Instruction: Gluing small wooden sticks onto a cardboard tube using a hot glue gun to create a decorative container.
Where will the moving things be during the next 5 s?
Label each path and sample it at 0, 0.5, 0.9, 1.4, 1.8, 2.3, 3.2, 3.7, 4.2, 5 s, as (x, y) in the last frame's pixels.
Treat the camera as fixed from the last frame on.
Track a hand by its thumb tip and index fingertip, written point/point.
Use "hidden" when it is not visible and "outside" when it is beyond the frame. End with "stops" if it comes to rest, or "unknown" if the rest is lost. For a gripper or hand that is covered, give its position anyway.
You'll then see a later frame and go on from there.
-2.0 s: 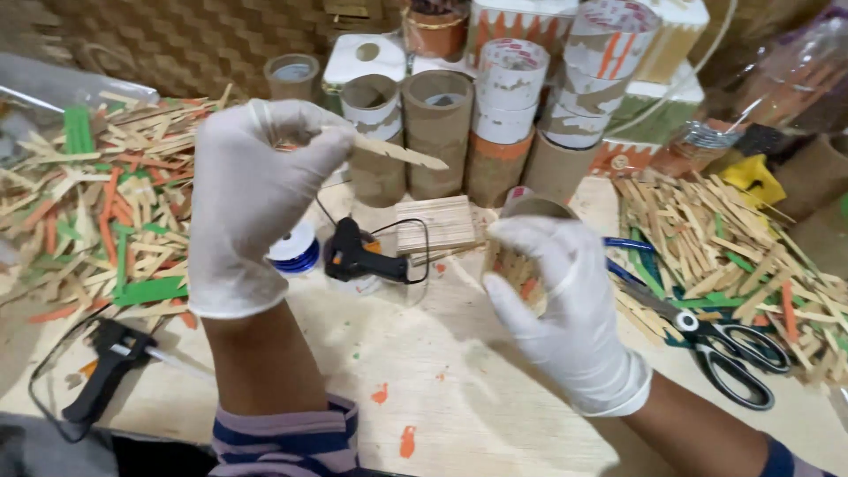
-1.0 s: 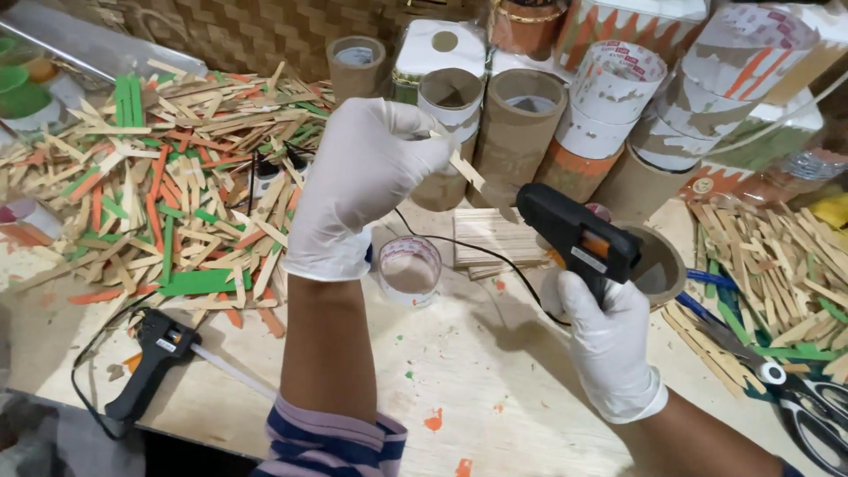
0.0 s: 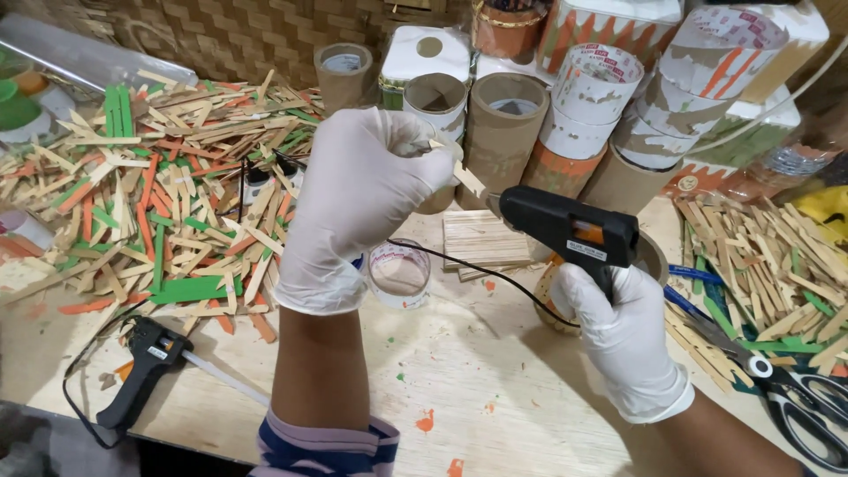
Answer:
cardboard tube decorated with sticks: (639, 262) (639, 262) (639, 262) (639, 262) (639, 262) (639, 262) (639, 262) (639, 262) (639, 262) (628, 279)
black hot glue gun: (572, 231) (571, 232) (572, 232) (573, 233) (567, 236) (561, 242) (395, 264) (416, 264) stops
notched pointed wooden stick: (461, 171) (466, 174) (464, 175) (465, 177) (462, 177) (462, 182) (400, 156) (543, 302) (635, 347) (768, 313)
left hand: (436, 171)/(435, 204) (457, 165)/(453, 198) (456, 172)/(473, 189) (458, 173)/(456, 195) (455, 167)/(437, 199) (455, 177)/(456, 190) (354, 130)/(369, 123) (533, 273)/(552, 269) (630, 312)/(652, 336) (633, 313)/(611, 274)
right hand: (565, 271)/(565, 291) (563, 273)/(563, 289) (567, 271)/(564, 283) (565, 271)/(554, 279) (557, 270)/(546, 275) (555, 273)/(553, 245) (411, 298)/(425, 242) (593, 277)/(569, 269) (621, 338)/(639, 321) (763, 295)/(793, 278)

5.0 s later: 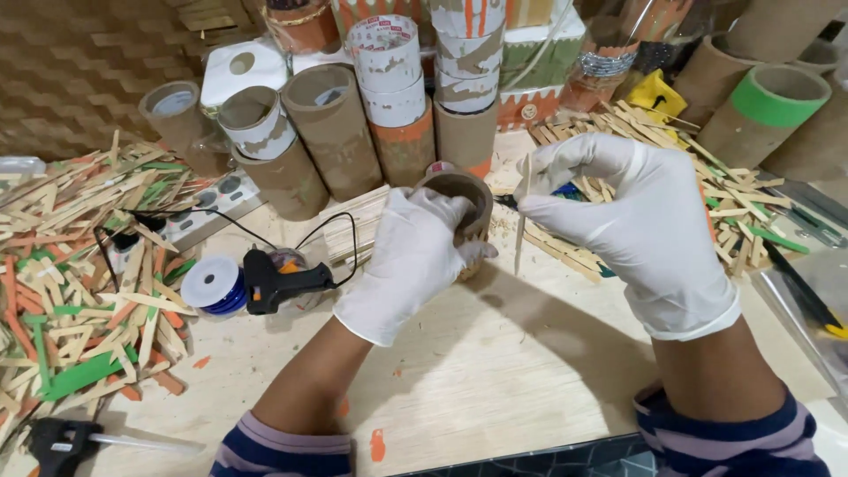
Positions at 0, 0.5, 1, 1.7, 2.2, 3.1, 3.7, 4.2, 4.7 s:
cardboard tube decorated with sticks: (461, 223) (435, 224) (445, 220) (451, 232) stops
notched pointed wooden stick: (522, 219) (522, 195) (475, 224) (467, 237) stops
left hand: (488, 249)/(459, 222) (432, 248)/(432, 219) (430, 223)/(444, 213) (450, 219)/(435, 237) (443, 206)/(448, 225) (449, 208)/(430, 235) (447, 208)/(448, 233) (445, 200)/(449, 220) (451, 201)/(416, 230)
right hand: (514, 206)/(529, 184) (514, 182)/(525, 165) (472, 215)/(474, 207) (457, 225)/(468, 206) (459, 221)/(462, 214) (454, 221)/(459, 221) (490, 255)/(492, 251) stops

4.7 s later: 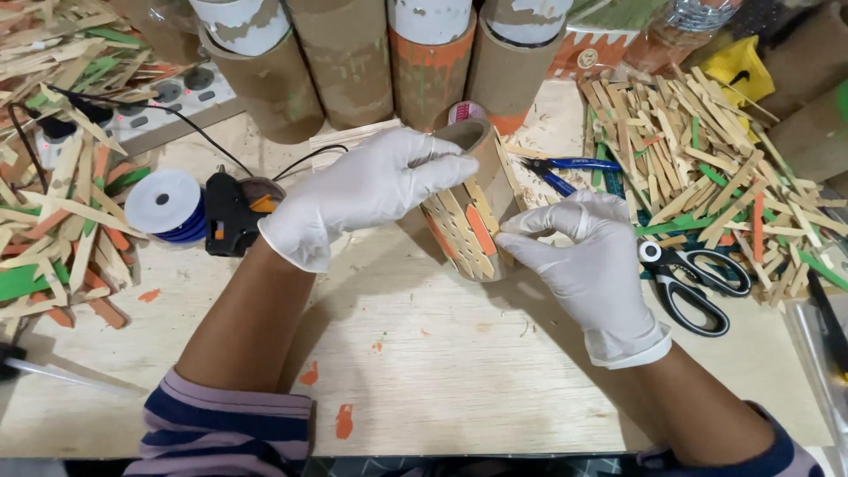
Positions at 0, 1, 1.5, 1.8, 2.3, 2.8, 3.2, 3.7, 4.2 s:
cardboard tube decorated with sticks: (469, 201) (480, 210) (480, 208) (486, 205) (468, 158) (473, 150) (480, 141) stops
notched pointed wooden stick: (482, 209) (487, 229) (482, 231) (485, 234) (474, 203) (471, 194) (488, 198) (488, 198) hidden
notched pointed wooden stick: hidden hidden hidden hidden hidden hidden hidden (604, 113) (360, 188)
left hand: (478, 163)/(425, 191) (478, 202)/(497, 197) (475, 228)/(492, 210) (463, 235)/(488, 196) (445, 208)/(467, 166) (444, 198)/(475, 147) (429, 178)/(449, 83) (365, 178)/(355, 138) (325, 211)/(337, 190)
right hand: (500, 233)/(509, 230) (497, 254)/(510, 239) (495, 257)/(518, 250) (586, 175)/(609, 191) (587, 213)/(599, 203) (607, 209)/(608, 219) (608, 201)/(615, 206) (628, 138)/(625, 138) (393, 178)/(390, 158)

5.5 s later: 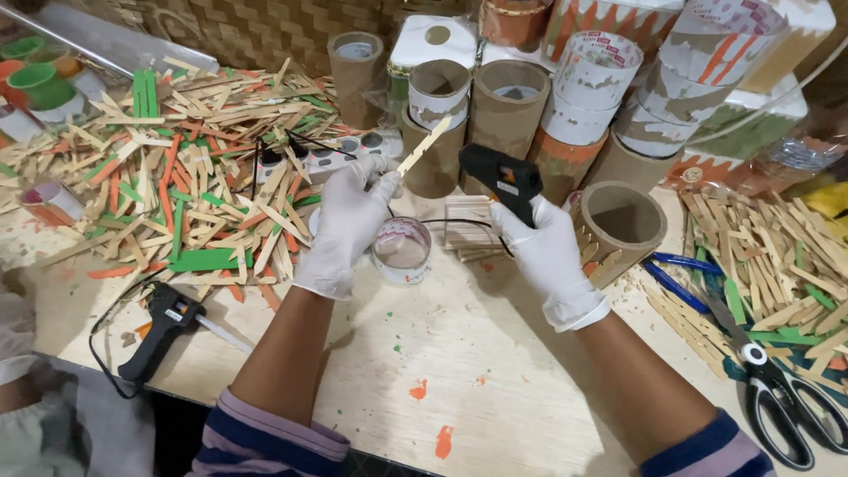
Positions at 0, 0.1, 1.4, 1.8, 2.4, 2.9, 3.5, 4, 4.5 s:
black hot glue gun: (502, 179) (505, 176) (498, 184) (498, 185) (498, 186) (496, 186) (462, 226) (499, 188) (499, 188)
notched pointed wooden stick: (423, 146) (435, 153) (449, 166) (449, 168) (449, 171) (447, 173) (413, 139) (437, 176) (440, 177)
left hand: (399, 179)/(398, 174) (409, 184)/(407, 179) (426, 204)/(428, 200) (426, 204)/(425, 200) (427, 205)/(427, 203) (422, 205)/(423, 201) (389, 172)/(388, 165) (403, 198)/(407, 189) (407, 202)/(413, 191)
right hand: (486, 211)/(493, 201) (495, 210)/(500, 207) (493, 210)/(500, 219) (494, 212)/(500, 218) (487, 208)/(494, 213) (487, 209)/(495, 215) (455, 242)/(468, 225) (499, 205)/(494, 234) (499, 207)/(492, 225)

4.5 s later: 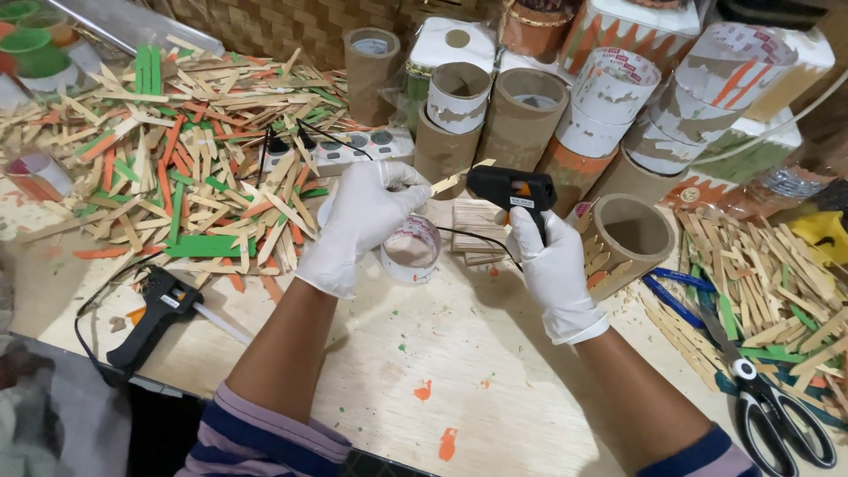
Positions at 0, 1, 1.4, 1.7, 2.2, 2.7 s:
black hot glue gun: (513, 192) (510, 192) (493, 208) (413, 239) stops
notched pointed wooden stick: (457, 178) (455, 178) (424, 147) (437, 121) (572, 211) (675, 244)
left hand: (422, 200)/(429, 190) (421, 198)/(426, 190) (400, 173)/(401, 165) (408, 154)/(403, 139) (531, 232)/(537, 220) (605, 318)/(606, 293)
right hand: (513, 211)/(505, 229) (506, 213)/(500, 226) (484, 225)/(498, 207) (432, 264)/(434, 233) (540, 235)/(548, 230) (638, 284)/(656, 282)

